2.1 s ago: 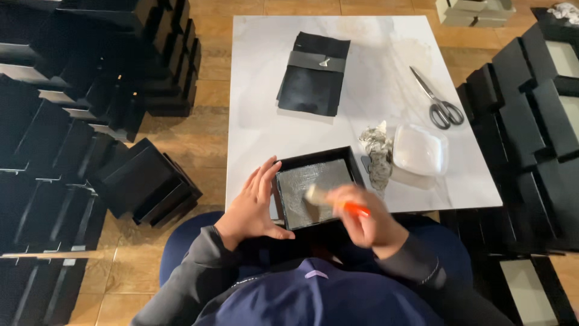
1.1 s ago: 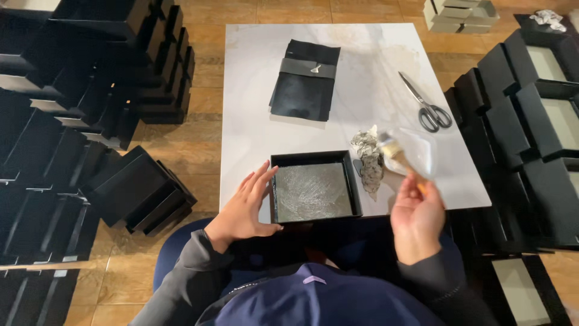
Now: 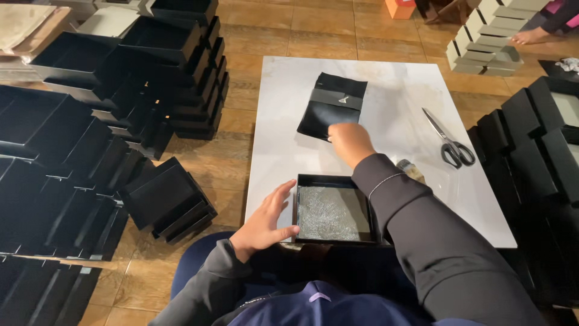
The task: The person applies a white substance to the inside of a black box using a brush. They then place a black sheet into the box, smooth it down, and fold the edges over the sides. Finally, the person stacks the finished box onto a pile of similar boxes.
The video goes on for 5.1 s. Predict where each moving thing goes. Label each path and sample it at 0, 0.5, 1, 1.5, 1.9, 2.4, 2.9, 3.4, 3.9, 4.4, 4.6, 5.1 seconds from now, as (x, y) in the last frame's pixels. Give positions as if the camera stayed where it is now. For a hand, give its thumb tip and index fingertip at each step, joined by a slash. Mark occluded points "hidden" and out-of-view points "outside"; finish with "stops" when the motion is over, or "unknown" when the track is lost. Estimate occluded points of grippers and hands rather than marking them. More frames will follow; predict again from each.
shallow black box: (335, 210) (334, 209) (329, 211) (336, 209) (335, 208) (335, 209) (336, 208) (331, 181) (331, 180) (331, 184) stops
black liner sheet: (329, 116) (418, 135) (393, 241) (343, 208) (337, 206) (340, 204) (346, 201) (337, 177) (332, 178) (332, 183) stops
left hand: (303, 232)/(295, 182) (300, 229)/(303, 196) (295, 221)/(301, 194) (298, 215)/(299, 186) (294, 214)/(296, 185) (294, 215)/(296, 185) (297, 208)/(294, 186) (292, 182)/(291, 164) (291, 185)/(291, 167) (292, 190)/(292, 171) (292, 188)/(291, 171) (293, 193)/(292, 175)
right hand: (333, 140)/(338, 142) (458, 170)/(438, 169) (423, 222)/(421, 211) (376, 219)/(374, 197) (367, 215)/(364, 197) (371, 214)/(369, 194) (374, 210)/(378, 190) (367, 185)/(367, 167) (360, 185)/(357, 169) (361, 189)/(353, 174) stops

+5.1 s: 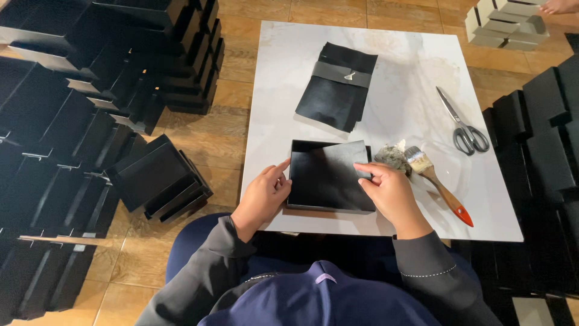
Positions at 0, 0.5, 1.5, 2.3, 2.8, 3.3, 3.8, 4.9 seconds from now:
crumpled gray rag: (392, 158) (392, 158) (392, 158) (392, 158) (392, 158) (392, 158) (391, 173) hidden
right hand: (361, 181)/(353, 164) (359, 187)/(351, 170) (306, 197)/(298, 169) (312, 192)/(296, 185) (308, 220)/(302, 202) (320, 184)/(333, 166) (396, 210)/(401, 184) (307, 179)/(315, 187)

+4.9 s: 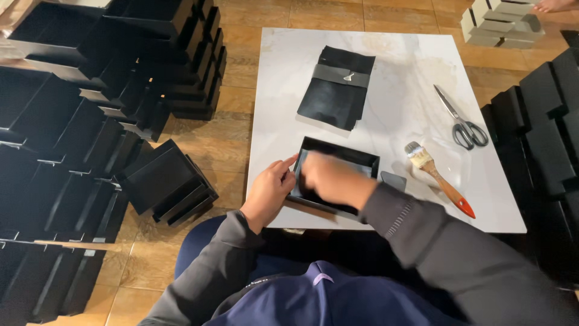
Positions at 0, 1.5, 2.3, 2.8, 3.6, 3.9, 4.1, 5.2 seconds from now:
shallow black box: (335, 177) (335, 177) (335, 180) (336, 180) (322, 177) stops
crumpled gray rag: hidden hidden hidden (337, 191) hidden hidden hidden (354, 159)
left hand: (293, 175)/(297, 156) (294, 175)/(298, 153) (295, 176)/(300, 154) (296, 176)/(303, 159) (324, 200)/(325, 205) (323, 163)/(320, 164) (338, 187)/(333, 188) (343, 160)/(340, 162)
right hand: (310, 176)/(318, 184) (329, 173)/(332, 185) (349, 177)/(354, 182) (345, 189)/(340, 193) (359, 175)/(361, 152) stops

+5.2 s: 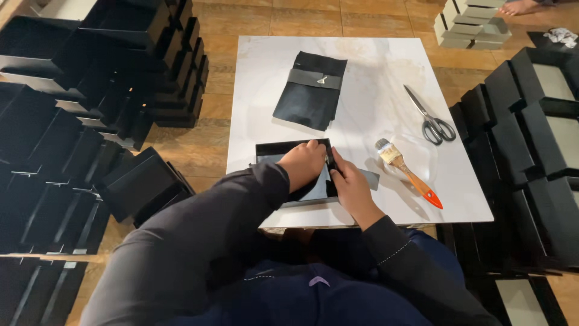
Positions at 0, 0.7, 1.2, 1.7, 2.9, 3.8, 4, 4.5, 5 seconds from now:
black liner sheet: (308, 187) (308, 185) (292, 168) (303, 189) (305, 185) (297, 180) (294, 181) (288, 168) (291, 183)
crumpled gray rag: (327, 158) (327, 158) (326, 161) (325, 164) (327, 159) (286, 200) (276, 210) (324, 192) (306, 196)
left hand: (317, 159)/(314, 161) (317, 158)/(319, 156) (317, 195)/(325, 201) (314, 160)/(311, 161) (318, 155)/(316, 156) (274, 199)/(268, 203) (298, 198)/(271, 208) (315, 193)/(321, 187) (264, 185)/(252, 156)
right hand: (335, 171)/(335, 146) (333, 170)/(334, 145) (332, 174)/(329, 149) (333, 172)/(330, 150) (335, 170)/(334, 147) (331, 172)/(329, 149) (330, 173)/(327, 150) (328, 172)/(326, 150) (319, 197)/(314, 199)

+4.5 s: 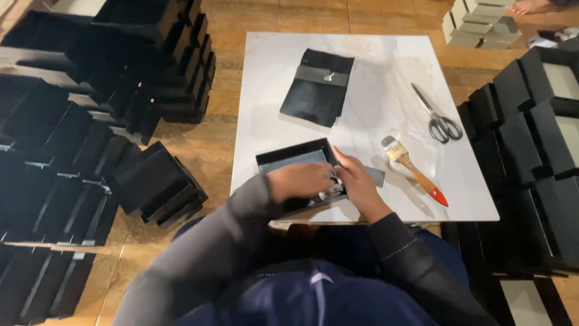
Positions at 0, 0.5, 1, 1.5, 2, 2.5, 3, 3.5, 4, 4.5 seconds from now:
shallow black box: (300, 177) (304, 175) (312, 166) (310, 166) (312, 167) (312, 167) (286, 177) (313, 179) (314, 175) (310, 170)
black liner sheet: (297, 163) (299, 178) (316, 161) (310, 160) (305, 171) (306, 170) (286, 180) (311, 181) (305, 166) (297, 156)
crumpled gray rag: (332, 187) (314, 189) (282, 177) (279, 181) (332, 145) (331, 152) (337, 131) stops
small gray scraper card: (375, 177) (375, 177) (375, 177) (375, 177) (375, 177) (375, 177) (368, 171) (334, 175) (307, 185) hidden
left hand: (323, 188)/(329, 182) (272, 179)/(262, 150) (278, 158)/(275, 136) (276, 158)/(275, 132) (277, 162)/(280, 136) (277, 160)/(278, 135) (239, 170)/(240, 160) (275, 166)/(281, 158) (281, 151)/(288, 145) (297, 178)/(267, 150)
right hand: (336, 167)/(335, 146) (327, 191)/(323, 193) (294, 178)/(292, 173) (293, 189)/(294, 192) (329, 157)/(330, 156) (332, 168)/(335, 170) (349, 187)/(360, 167) (339, 174)/(331, 168) (311, 184)/(316, 189) (307, 171)/(310, 175)

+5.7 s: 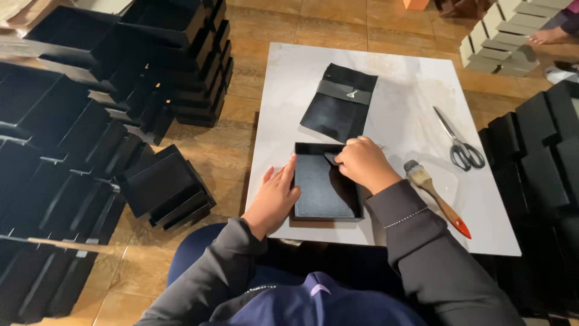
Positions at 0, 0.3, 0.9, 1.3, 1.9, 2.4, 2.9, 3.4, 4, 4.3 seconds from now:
black liner sheet: (325, 186) (323, 183) (321, 179) (320, 176) (325, 173) (318, 171) (326, 179) (321, 197) (324, 189) (327, 189)
small gray scraper card: (332, 158) (323, 204) (313, 201) (311, 204) (305, 191) (305, 197) (304, 210) (302, 168) hidden hidden
right hand: (342, 165)/(345, 167) (335, 208)/(341, 209) (328, 204)/(336, 206) (324, 211)/(330, 207) (314, 196)/(324, 204) (312, 197)/(319, 202) (313, 213)/(317, 215) (315, 167)/(316, 173) (345, 202)/(360, 213) (346, 166)/(358, 174)

